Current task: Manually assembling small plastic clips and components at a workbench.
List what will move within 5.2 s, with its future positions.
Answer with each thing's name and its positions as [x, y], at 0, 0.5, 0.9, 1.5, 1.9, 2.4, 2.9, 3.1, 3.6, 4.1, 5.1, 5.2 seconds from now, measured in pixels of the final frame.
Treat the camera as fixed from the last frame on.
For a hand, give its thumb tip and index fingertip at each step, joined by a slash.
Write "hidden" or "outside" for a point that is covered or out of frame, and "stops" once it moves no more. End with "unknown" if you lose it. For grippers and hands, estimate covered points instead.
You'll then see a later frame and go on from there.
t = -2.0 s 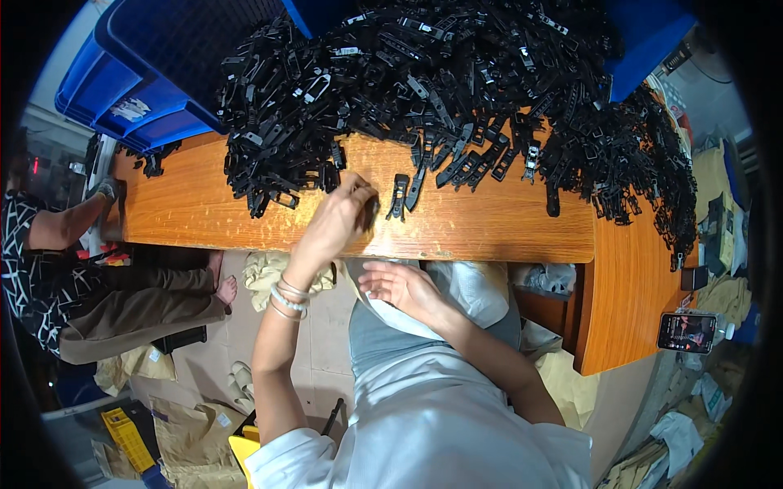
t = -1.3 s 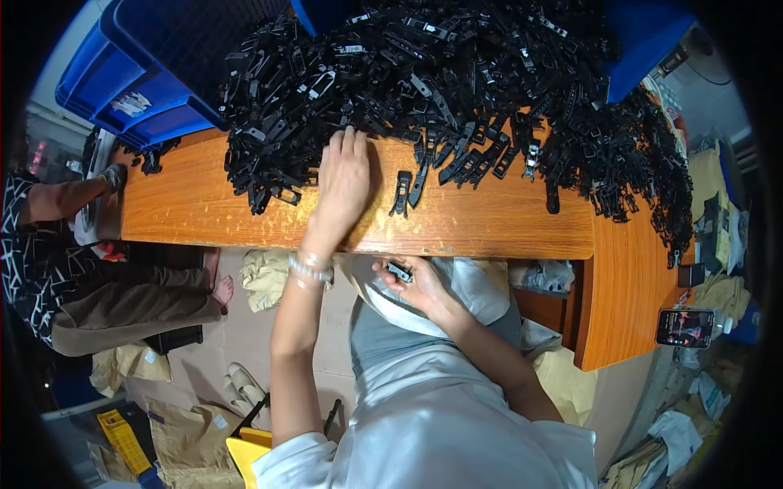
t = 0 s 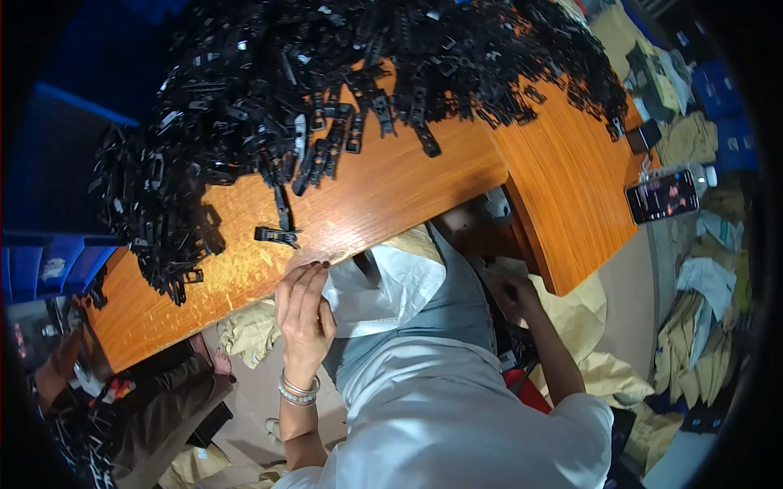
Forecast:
black plastic clip housing: hidden hidden hidden hidden hidden hidden hidden hidden [212, 209] [275, 217] [374, 220] [375, 221]
left hand: [314, 297]/[323, 271] [311, 298]/[321, 271] [277, 290]/[276, 271] [174, 252]/[155, 251] [241, 223]/[208, 220] [247, 240]/[223, 230] [252, 212]/[251, 212] [248, 205]/[239, 208] [226, 202]/[203, 194] [295, 226]/[276, 199] [381, 235]/[369, 204] [382, 237]/[370, 207]
right hand: [507, 274]/[502, 273] [511, 268]/[509, 265] [496, 267]/[496, 267] [375, 258]/[368, 249] [282, 273]/[265, 259] [299, 254]/[291, 245] [331, 242]/[324, 232] [378, 194]/[371, 183] [443, 102]/[443, 95] [471, 142]/[467, 133] [408, 226]/[402, 215] [406, 229]/[400, 218]

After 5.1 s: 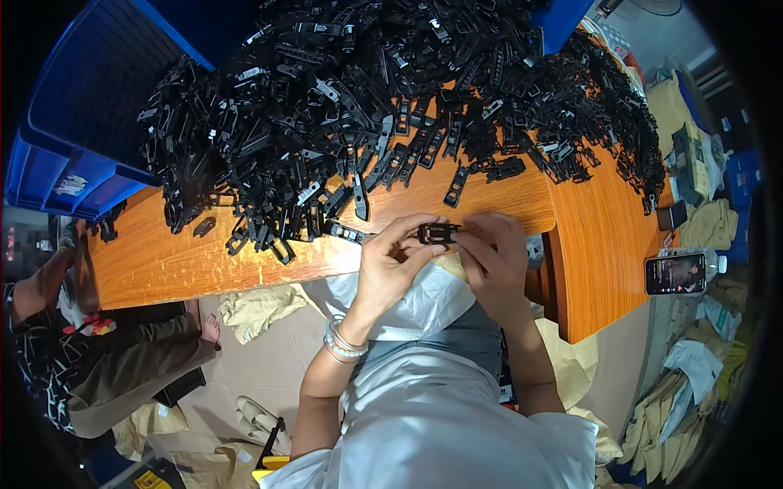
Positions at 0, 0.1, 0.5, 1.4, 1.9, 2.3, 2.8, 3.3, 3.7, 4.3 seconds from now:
black forked clip lever with metal insert: [347, 233] [347, 233] [347, 233] [395, 226] [392, 226] [388, 226] hidden hidden hidden hidden
black plastic clip housing: [434, 233] [436, 235] [427, 255] [414, 235] [414, 231] [413, 234] [396, 232] [406, 237] [428, 226] [462, 206]
left hand: [437, 250]/[433, 217] [437, 252]/[434, 221] [428, 270]/[428, 238] [376, 225]/[388, 235] [373, 217]/[389, 245] [372, 215]/[387, 246] [404, 229]/[409, 240] [421, 241]/[418, 249] [442, 231]/[442, 232] [444, 106]/[441, 105]
right hand: [463, 247]/[462, 236] [462, 250]/[461, 238] [451, 270]/[453, 259] [437, 228]/[424, 231] [433, 220]/[425, 229] [436, 217]/[426, 231] [428, 226]/[425, 235] [432, 245]/[428, 232] [452, 235]/[447, 219] [482, 212]/[474, 207]

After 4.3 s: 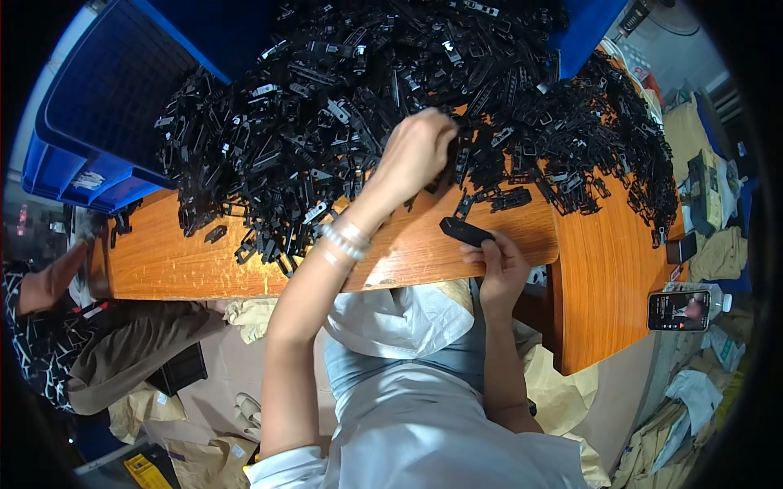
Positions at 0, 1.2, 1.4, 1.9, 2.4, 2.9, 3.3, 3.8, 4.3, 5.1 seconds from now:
black plastic clip housing: [466, 232] [439, 267] [438, 267] [402, 316] hidden hidden hidden hidden hidden hidden
long black clip cover: [438, 175] [444, 248] [442, 259] hidden hidden hidden hidden hidden hidden hidden
black plastic clip housing: hidden hidden hidden hidden [338, 214] [403, 233] [444, 253] [426, 259] [432, 288] [444, 268]
left hand: [453, 133]/[451, 130] [435, 278]/[440, 246] [433, 282]/[438, 254] [353, 234]/[349, 228] [341, 218]/[328, 214] [406, 250]/[396, 235] [446, 267]/[441, 242] [432, 271]/[427, 244] [420, 277]/[448, 261] [438, 283]/[444, 250]
right hand: [485, 240]/[478, 234] [461, 271]/[468, 248] [457, 279]/[457, 249] [433, 307]/[421, 295] [443, 293]/[435, 288] [512, 200]/[519, 202] [513, 216]/[515, 216] [519, 220]/[519, 215] [463, 280]/[447, 281] [456, 284]/[455, 273]

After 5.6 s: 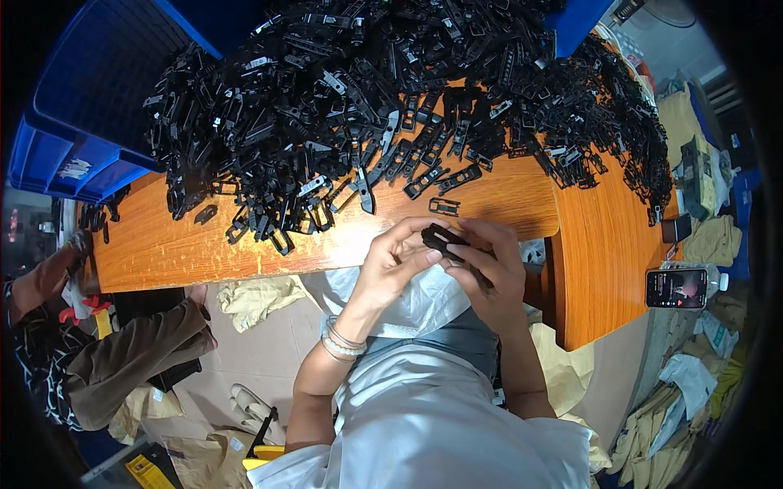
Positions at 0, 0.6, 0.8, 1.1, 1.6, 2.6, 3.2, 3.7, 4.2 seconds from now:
black plastic clip housing: [444, 241] [459, 225] [451, 224] [431, 229] [477, 203] [454, 222] [445, 224] [429, 245] [423, 269]
long black clip cover: hidden hidden hidden hidden hidden [411, 174] [419, 211] [422, 227] hidden
left hand: [436, 254]/[441, 223] [420, 209]/[418, 206] [423, 219]/[433, 233] [447, 235]/[451, 232] [451, 161]/[447, 162] [415, 175]/[430, 155] [427, 224]/[444, 202] [429, 256]/[432, 217] [405, 252]/[404, 235]
right hand: [464, 261]/[462, 247] [476, 234]/[474, 226] [469, 235]/[470, 226] [457, 243]/[458, 228] [493, 214]/[488, 203] [481, 227]/[479, 210] [467, 235]/[465, 221] [462, 244]/[452, 218] [444, 269]/[437, 248]

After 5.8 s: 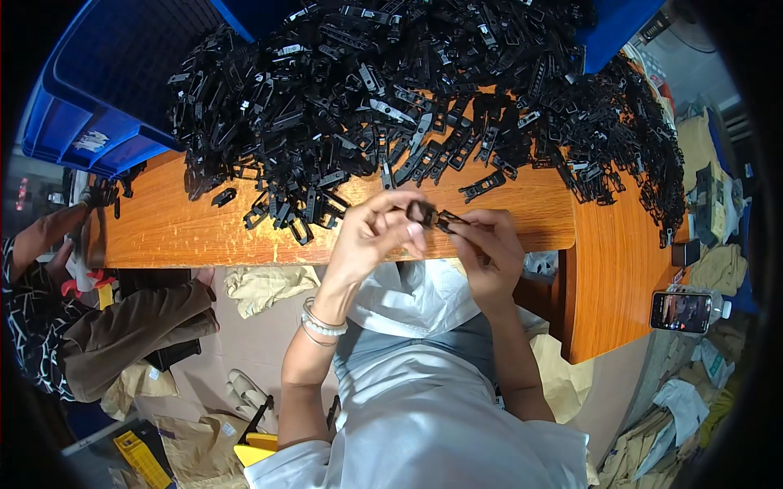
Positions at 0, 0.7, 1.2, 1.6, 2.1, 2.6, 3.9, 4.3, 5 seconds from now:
black plastic clip housing: [422, 214] [461, 236] [445, 221] [447, 213] [428, 233] [422, 234] [457, 204] [460, 207] [439, 233]
long black clip cover: hidden hidden hidden hidden hidden hidden [408, 102] [399, 152] [434, 216]
left hand: [415, 224]/[418, 193] [412, 219]/[404, 209] [372, 202]/[370, 197] [361, 189]/[356, 184] [402, 216]/[411, 227] [438, 241]/[438, 237] [397, 112]/[394, 112] [404, 159]/[408, 135] [425, 247]/[437, 209]
right hand: [457, 237]/[457, 224] [463, 248]/[471, 232] [458, 228]/[460, 221] [459, 227]/[461, 218] [447, 231]/[445, 223] [443, 243]/[447, 230] [473, 218]/[474, 205] [478, 220]/[478, 203] [463, 243]/[467, 211]

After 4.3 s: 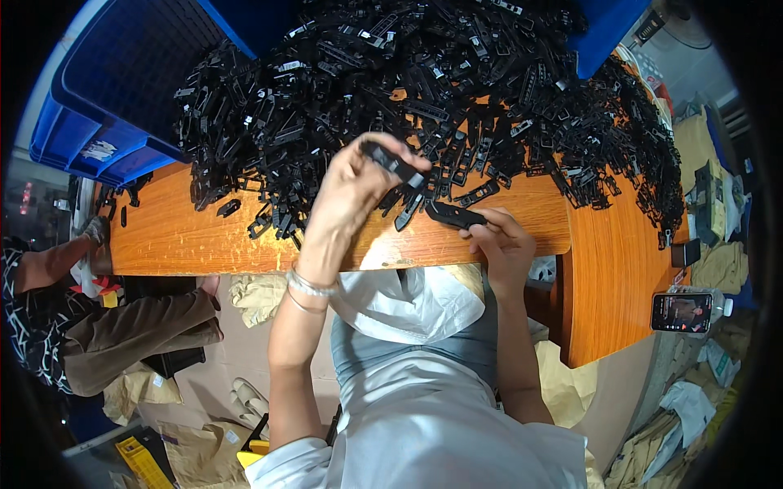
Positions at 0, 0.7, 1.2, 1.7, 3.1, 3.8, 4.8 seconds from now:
black plastic clip housing: [455, 216] [434, 242] [431, 244] hidden hidden hidden hidden
long black clip cover: [394, 164] [430, 225] [432, 235] hidden hidden hidden hidden
black plastic clip housing: hidden hidden hidden hidden hidden [352, 215] [452, 245]
left hand: [399, 171]/[402, 147] [421, 256]/[432, 219] [432, 263]/[433, 231] [339, 197]/[343, 186] [358, 218]/[367, 196] [355, 228]/[353, 220] [452, 260]/[453, 227]
right hand: [474, 229]/[473, 211] [458, 250]/[460, 220] [458, 247]/[456, 225] [433, 286]/[424, 272] [442, 278]/[433, 270] [479, 249]/[473, 243] [475, 257]/[478, 247]

